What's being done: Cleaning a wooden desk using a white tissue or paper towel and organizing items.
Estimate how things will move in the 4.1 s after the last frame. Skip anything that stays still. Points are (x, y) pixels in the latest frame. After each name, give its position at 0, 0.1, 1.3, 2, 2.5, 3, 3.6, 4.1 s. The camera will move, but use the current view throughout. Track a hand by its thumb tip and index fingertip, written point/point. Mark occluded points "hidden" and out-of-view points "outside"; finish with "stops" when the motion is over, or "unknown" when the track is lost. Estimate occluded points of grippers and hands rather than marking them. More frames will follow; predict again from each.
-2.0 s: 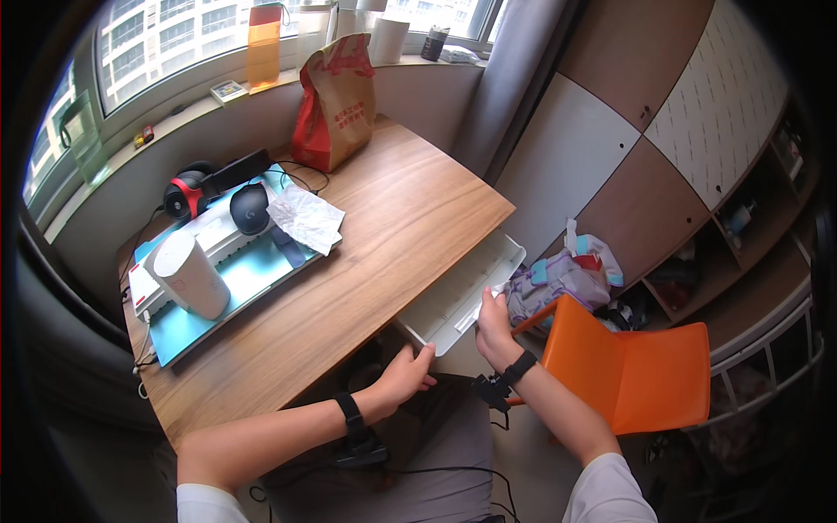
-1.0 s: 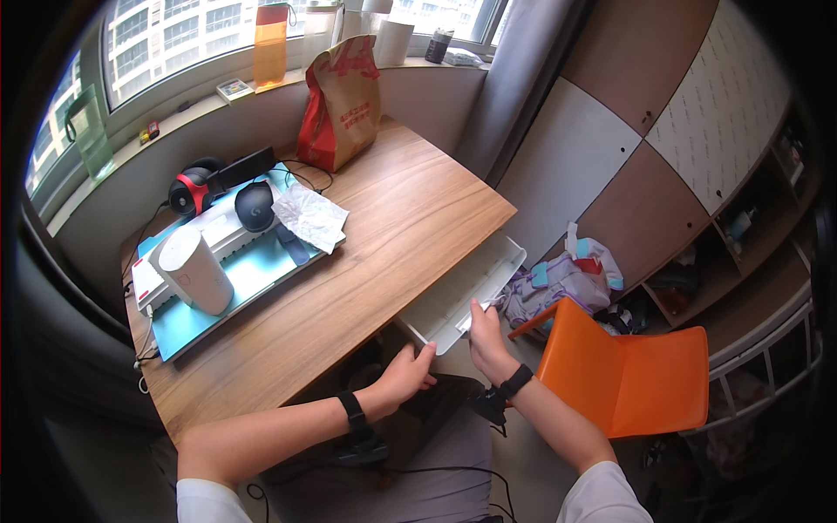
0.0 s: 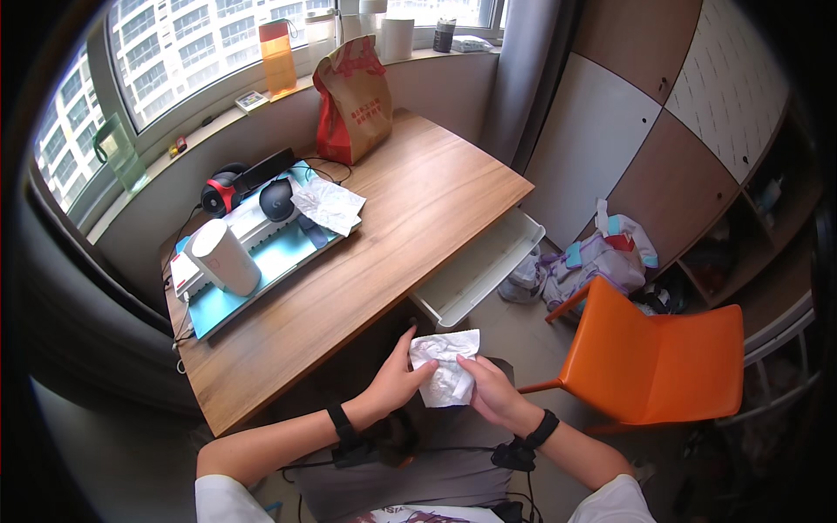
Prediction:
white tissue: (445, 366) (444, 365) (417, 310) (417, 311) (426, 320) (442, 342) stops
left hand: (437, 360)/(417, 325) (431, 355)/(414, 322) (422, 318)/(431, 310) (451, 322)/(442, 312) (440, 329)/(439, 322) (433, 344)/(435, 338) (434, 335)/(430, 328) (436, 333)/(434, 325)
right hand: (461, 355)/(445, 353) (458, 358)/(443, 352) (451, 310)/(463, 273) (457, 311)/(455, 278) stops

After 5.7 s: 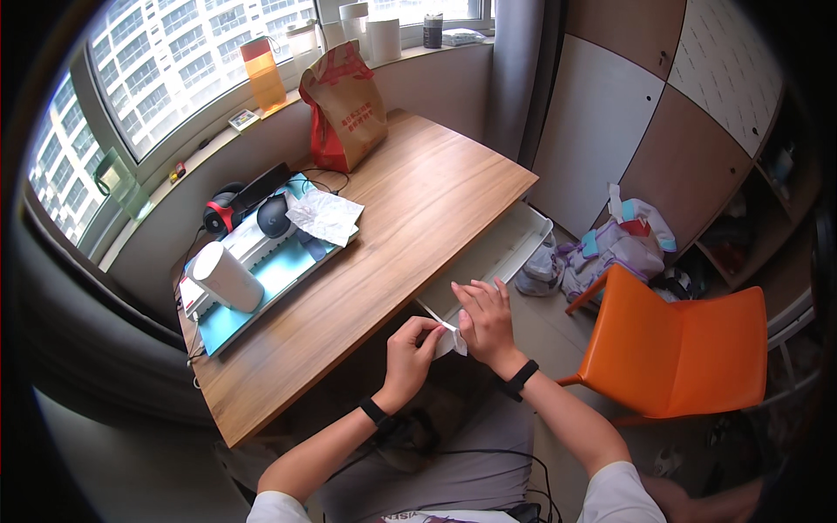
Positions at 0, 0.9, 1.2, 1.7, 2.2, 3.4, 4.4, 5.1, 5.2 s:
white tissue: (450, 341) (446, 341) (453, 347) (448, 344) (430, 319) (431, 321) (440, 335) (437, 319) (442, 322)
left hand: (442, 332)/(439, 330) (436, 338)/(438, 330) (442, 345)/(442, 338) (437, 345)/(445, 335) (424, 313)/(431, 302) (420, 302)/(437, 298) (427, 321)/(438, 322) (431, 312)/(444, 310) (431, 317)/(445, 314)
right hand: (462, 313)/(455, 285) (461, 312)/(453, 287) (464, 314)/(456, 290) (465, 311)/(456, 287) (458, 330)/(457, 295) (463, 329)/(460, 302) (463, 331)/(467, 306) stops

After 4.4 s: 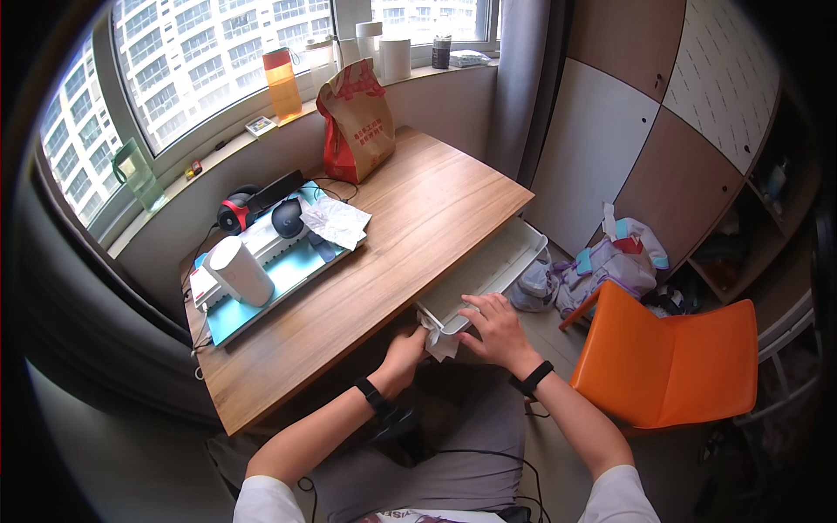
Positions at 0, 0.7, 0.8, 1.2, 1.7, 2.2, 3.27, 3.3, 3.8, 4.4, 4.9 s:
white tissue: (438, 340) (436, 325) (440, 328) (439, 356) (437, 356) (410, 346) (475, 405) (478, 400) (507, 341) (496, 344) (495, 345)
left hand: (427, 326)/(436, 328) (430, 318)/(442, 317) (431, 322)/(444, 321) (423, 347)/(438, 349) (415, 342)/(444, 343) (405, 342)/(410, 344) (463, 414)/(466, 407) (464, 408)/(467, 401) (476, 334)/(477, 323) (474, 345)/(484, 322) (479, 357)/(483, 334)
right hand: (461, 336)/(465, 312) (464, 336)/(467, 312) (464, 335)/(467, 313) (467, 340)/(468, 307) (451, 352)/(452, 342) (459, 356)/(458, 348) (469, 407)/(458, 379) (474, 404)/(463, 383) (501, 330)/(500, 331) (492, 326)/(479, 322) (510, 314)/(477, 317)

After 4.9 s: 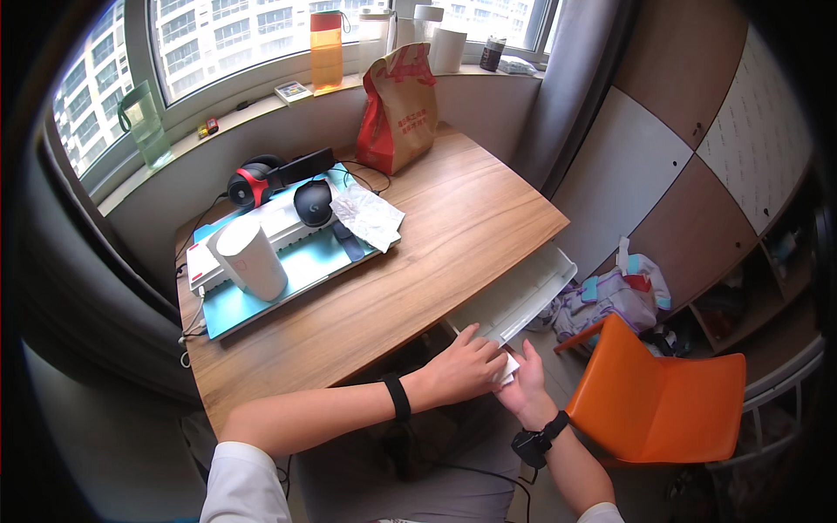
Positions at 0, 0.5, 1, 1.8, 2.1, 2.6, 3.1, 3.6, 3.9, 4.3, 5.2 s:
white tissue: (507, 367) (504, 359) (502, 353) (501, 352) (516, 341) (582, 274) (580, 259) (545, 313) (539, 319) (529, 329) (506, 353)
left hand: (495, 381)/(503, 358) (495, 363)/(491, 361) (490, 364)/(491, 358) (493, 361)/(492, 353) (494, 361)/(504, 338) (488, 360)/(508, 335) (488, 359)/(509, 334) (487, 361)/(507, 337) (501, 362)/(509, 336) (508, 370)/(509, 336) (507, 368)/(511, 328)
right hand: (528, 339)/(493, 337) (508, 352)/(474, 344) (486, 367)/(470, 359) (485, 357)/(468, 351) (493, 343)/(484, 333) (568, 273)/(563, 268) (572, 253)/(565, 254) (547, 300)/(530, 291) (516, 330)/(492, 326) (538, 316)/(507, 306) (507, 356)/(500, 341)

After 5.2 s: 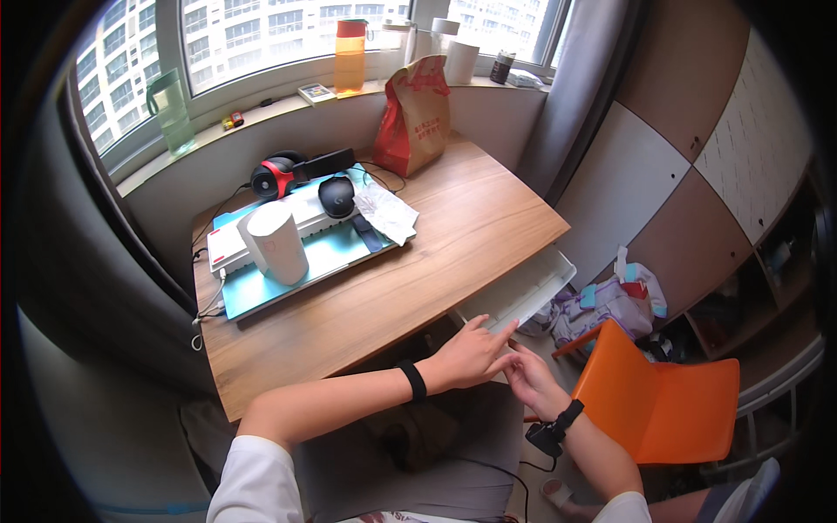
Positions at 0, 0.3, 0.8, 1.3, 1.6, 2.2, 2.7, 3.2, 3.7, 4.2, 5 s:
white tissue: (510, 348) (505, 345) (440, 337) (274, 359) (294, 372) (380, 337) (268, 383) (373, 323) (287, 373) (365, 328) (470, 311)
left hand: (512, 358)/(516, 322) (495, 353)/(504, 338) (422, 296)/(431, 285) (294, 384)/(276, 339) (296, 379)/(277, 344) (379, 353)/(372, 312) (281, 396)/(251, 362) (389, 346)/(375, 307) (308, 391)/(282, 352) (375, 355)/(365, 315) (460, 327)/(473, 303)
right hand: (511, 350)/(504, 337) (507, 345)/(499, 336) (510, 353)/(503, 336) (489, 309)/(488, 281) (457, 285)/(463, 254) (445, 292)/(448, 264) (458, 312)/(465, 275) (459, 311)/(465, 274) (461, 311)/(467, 275) (464, 310)/(468, 277) (571, 312)/(554, 316)

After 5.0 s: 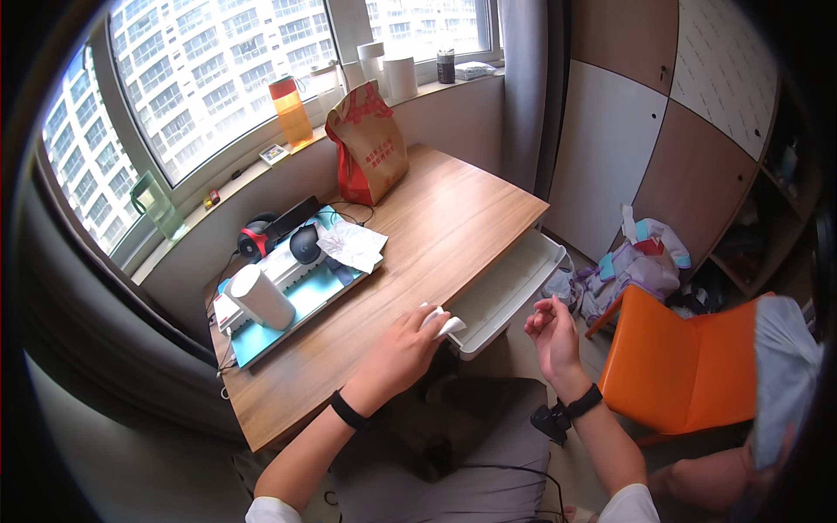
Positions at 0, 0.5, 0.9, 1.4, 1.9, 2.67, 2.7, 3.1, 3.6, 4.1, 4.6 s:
white tissue: (445, 322) (494, 347) (531, 317) (523, 331) (509, 346) (541, 305) (542, 304) (554, 287) (564, 246) (554, 243) (588, 239)
left hand: (438, 339)/(446, 314) (478, 365)/(484, 338) (484, 363)/(487, 329) (480, 352)/(498, 326) (494, 360)/(502, 330) (487, 357)/(502, 328) (486, 357)/(501, 327) (480, 353)/(501, 324) stops
right hand: (558, 297)/(539, 305) (486, 349)/(471, 354) (537, 327)/(526, 328) (525, 330)/(514, 332) (511, 335)/(481, 340) (506, 338)/(496, 338) (503, 339)/(493, 339) (554, 269)/(544, 264) (552, 245)/(550, 247) (550, 239)/(553, 231) (599, 241)/(586, 238)

